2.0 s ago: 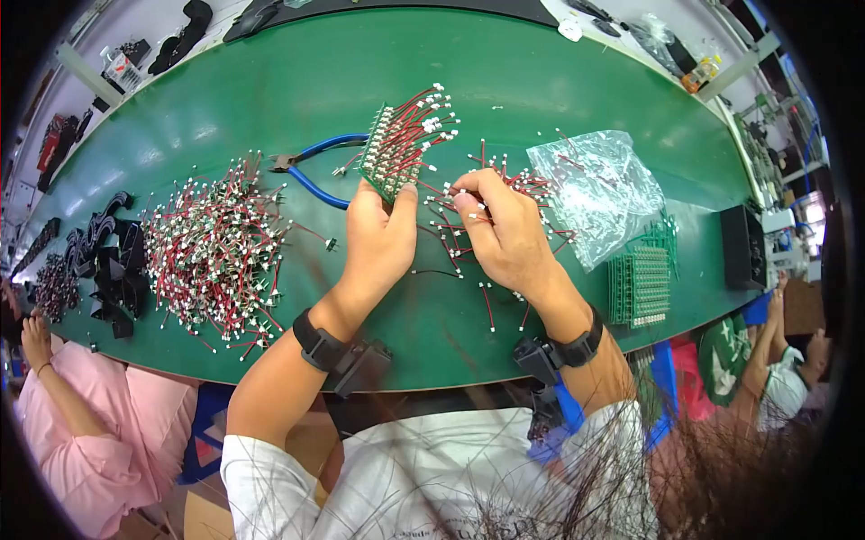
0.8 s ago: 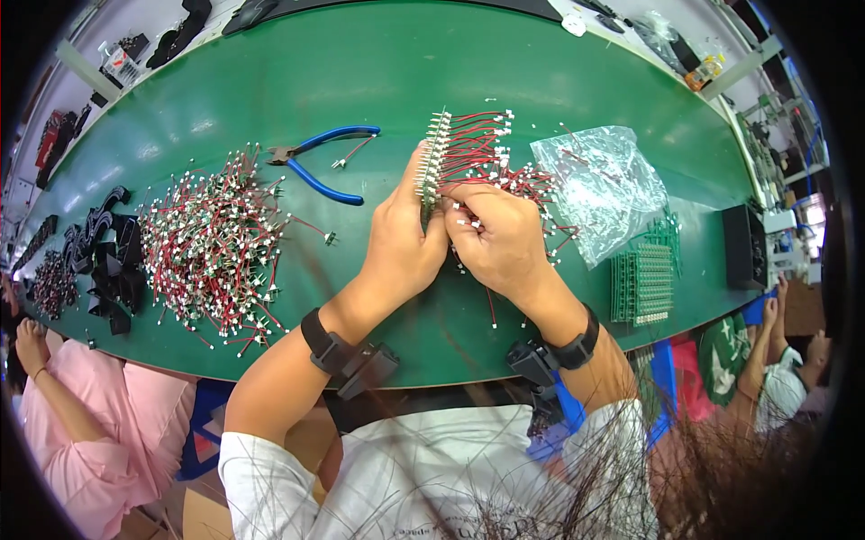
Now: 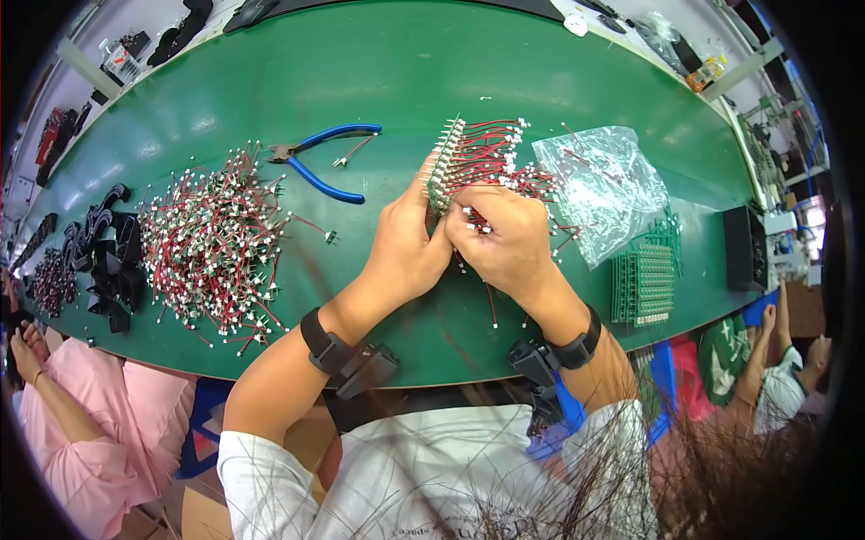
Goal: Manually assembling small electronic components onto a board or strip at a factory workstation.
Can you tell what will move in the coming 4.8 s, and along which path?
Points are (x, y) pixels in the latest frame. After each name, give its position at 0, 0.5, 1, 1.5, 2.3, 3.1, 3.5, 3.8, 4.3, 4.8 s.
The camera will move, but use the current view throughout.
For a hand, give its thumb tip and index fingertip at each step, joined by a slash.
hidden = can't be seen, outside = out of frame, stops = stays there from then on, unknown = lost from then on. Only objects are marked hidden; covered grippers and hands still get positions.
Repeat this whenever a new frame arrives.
green circuit board panel with red wires: (446, 166) (449, 167) (450, 167) (454, 165) (415, 148) (433, 161) (442, 165) (443, 164) (449, 166) (452, 167)
left hand: (460, 207)/(459, 178) (457, 210)/(453, 179) (449, 214)/(441, 150) (446, 210)/(445, 149) (422, 189)/(407, 141) (431, 205)/(421, 144) (444, 214)/(436, 148) (457, 209)/(456, 174) (453, 216)/(439, 149) (439, 210)/(443, 151)
right hand: (459, 207)/(461, 199) (463, 213)/(460, 204) (462, 212)/(459, 205) (463, 203)/(457, 194) (451, 221)/(439, 209) (447, 211)/(445, 209) (451, 214)/(453, 206) (449, 212)/(453, 205) (446, 216)/(452, 209) (446, 212)/(449, 199)

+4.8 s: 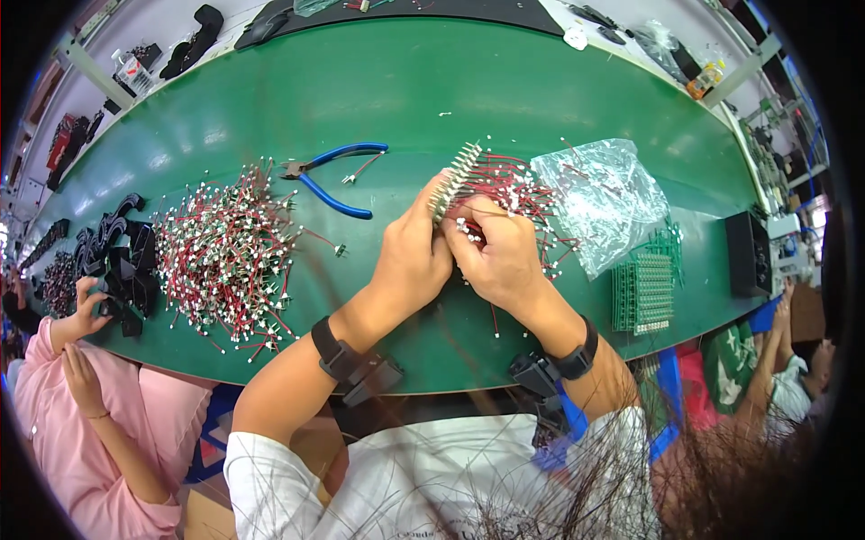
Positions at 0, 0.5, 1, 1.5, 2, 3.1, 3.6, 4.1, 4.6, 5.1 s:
green circuit board panel with red wires: (454, 184) (405, 172) (418, 191) (417, 190) (421, 192) (428, 197) (426, 197) (434, 199) (413, 185) (394, 178)
small bunch of red and black connector wires: (470, 229) (497, 202) (497, 197) (491, 203) (492, 207) (480, 223) (480, 223) (482, 227) (484, 201) (484, 199)
left hand: (442, 225)/(445, 169) (416, 197)/(418, 165) (439, 216)/(440, 172) (446, 219)/(447, 173) (450, 221)/(434, 188) (450, 221)/(437, 188) (450, 216)/(434, 186) (452, 223)/(440, 191) (440, 205)/(422, 176) (424, 201)/(413, 168)
right hand: (448, 226)/(451, 214) (481, 199)/(484, 196) (477, 197)/(475, 203) (476, 207)/(475, 196) (481, 209)/(482, 199) (464, 224)/(467, 199) (468, 214)/(470, 193) (465, 223)/(470, 205) (471, 200)/(474, 190) (476, 202)/(480, 187)

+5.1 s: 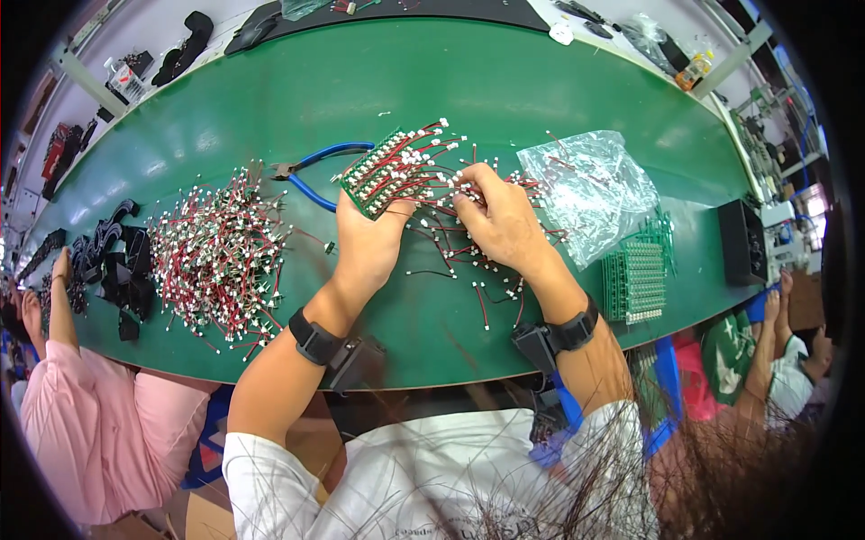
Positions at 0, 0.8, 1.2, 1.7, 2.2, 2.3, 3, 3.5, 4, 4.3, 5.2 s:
green circuit board panel with red wires: (380, 175) (373, 173) (371, 173) (391, 180) (410, 188) (411, 189) (419, 193) (417, 195) (421, 197) (420, 195) (402, 182)
small bunch of red and black connector wires: (469, 193) (487, 177) (472, 197) (461, 207) (465, 210) (466, 211) (466, 216) (467, 218) (467, 219) (467, 218) (467, 199)
left hand: (409, 197)/(398, 165) (405, 196)/(394, 167) (399, 192)/(386, 166) (419, 199)/(402, 173) (439, 207)/(417, 182) (440, 208)/(418, 182) (435, 216)/(419, 186) (430, 215)/(418, 187) (437, 217)/(424, 187) (437, 215)/(425, 186) (422, 198)/(405, 176)
right hand: (462, 196)/(465, 182) (488, 172)/(480, 166) (461, 195)/(458, 193) (445, 211)/(451, 207) (445, 205)/(455, 184) (445, 206)/(453, 185) (446, 212)/(448, 192) (449, 211)/(450, 192) (447, 213)/(449, 198) (453, 210)/(454, 196) (454, 195)/(459, 185)

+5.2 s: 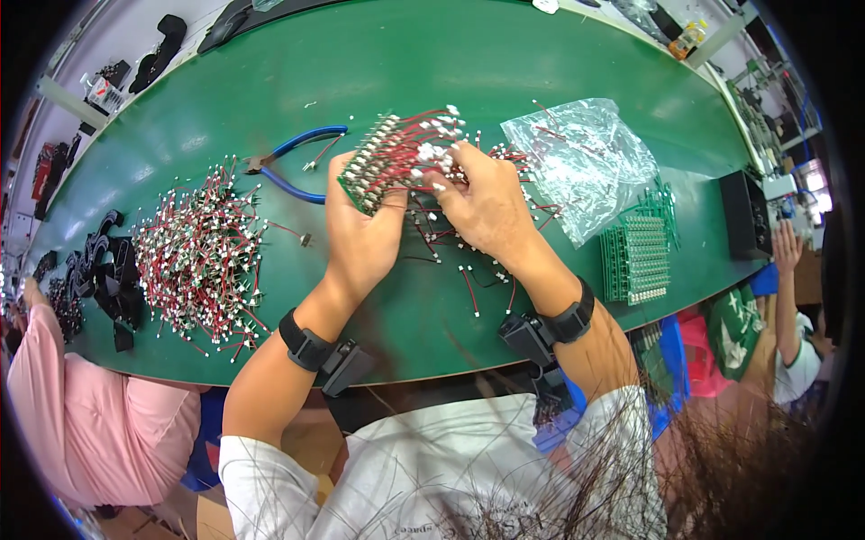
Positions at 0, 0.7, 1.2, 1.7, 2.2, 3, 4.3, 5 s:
green circuit board panel with red wires: (377, 163) (350, 154) (373, 160) (393, 171) (405, 174) (367, 159) (396, 162) (409, 164)
small bunch of red and black connector wires: (450, 177) (440, 178) (441, 187) (449, 192) (453, 200) (445, 179) (450, 185) (449, 193)
left hand: (400, 179)/(381, 157) (375, 168)/(356, 143) (401, 177)/(377, 152) (416, 191)/(395, 158) (415, 197)/(398, 164) (395, 175)/(375, 152) (414, 192)/(399, 151) (411, 196)/(404, 156)
right hand: (435, 174)/(440, 162) (437, 180)/(431, 173) (423, 188)/(437, 182) (424, 188)/(425, 173) (428, 193)/(428, 182) (431, 181)/(440, 171) (429, 182)/(435, 175) (432, 191)/(439, 185)

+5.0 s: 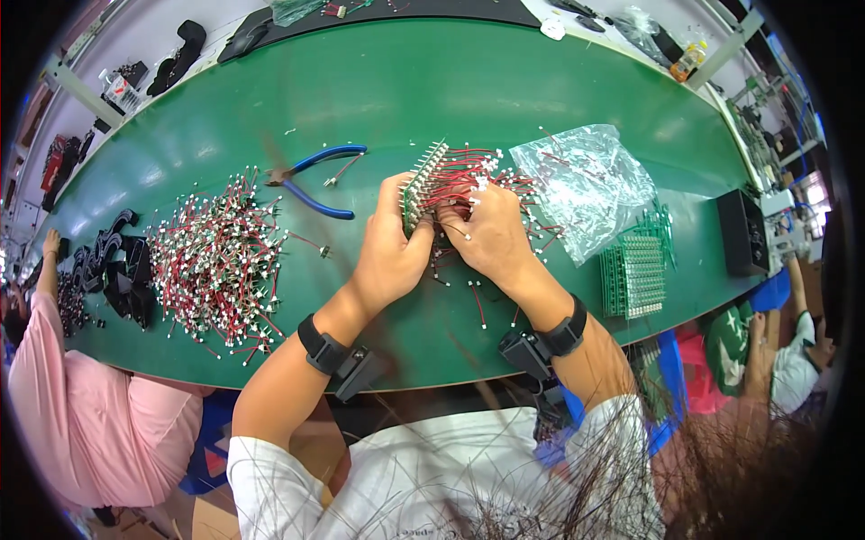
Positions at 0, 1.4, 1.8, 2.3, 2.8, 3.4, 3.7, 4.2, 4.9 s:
green circuit board panel with red wires: (423, 185) (382, 172) (389, 174) (411, 180) (419, 182) (421, 182) (420, 182) (421, 183) (368, 164)
left hand: (424, 215)/(419, 177) (404, 195)/(392, 162) (413, 201)/(399, 164) (427, 212)/(416, 169) (422, 218)/(414, 168) (419, 220)/(414, 169) (420, 219)/(414, 170) (419, 217)/(415, 173) (385, 194)/(374, 153)
right hand: (444, 210)/(450, 205) (436, 214)/(428, 202) (441, 204)/(437, 201) (440, 203)/(437, 195) (440, 206)/(436, 199) (439, 204)/(439, 202) (438, 207)/(441, 205) (444, 208)/(438, 200) (447, 197)/(447, 193)

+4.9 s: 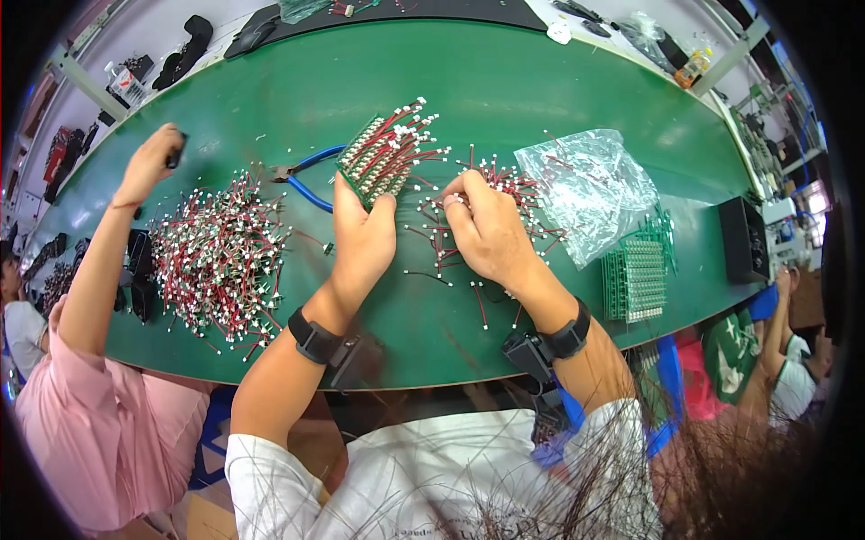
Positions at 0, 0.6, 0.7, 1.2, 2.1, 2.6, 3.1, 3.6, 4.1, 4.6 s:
green circuit board panel with red wires: (374, 162) (374, 163) (378, 164) (418, 178) (435, 180) (432, 179) (399, 167) (380, 163) (388, 166) (397, 169)
small bunch of red and black connector wires: (457, 200) (436, 208) (436, 210) (458, 212) (464, 219) (464, 218) (455, 201) (441, 199) (437, 212) (434, 212)
left hand: (391, 192)/(380, 151) (387, 192)/(377, 155) (389, 194)/(380, 157) (420, 210)/(415, 166) (428, 217)/(430, 165) (422, 220)/(426, 172) (407, 202)/(404, 158) (394, 194)/(386, 154) (397, 196)/(389, 156) (404, 200)/(393, 154)
right hand: (452, 197)/(452, 193) (433, 213)/(420, 196) (432, 214)/(423, 200) (441, 207)/(437, 197) (443, 215)/(444, 210) (444, 209)/(442, 203) (447, 202)/(449, 196) (447, 202)/(435, 193) (446, 216)/(426, 199) (440, 218)/(428, 200)

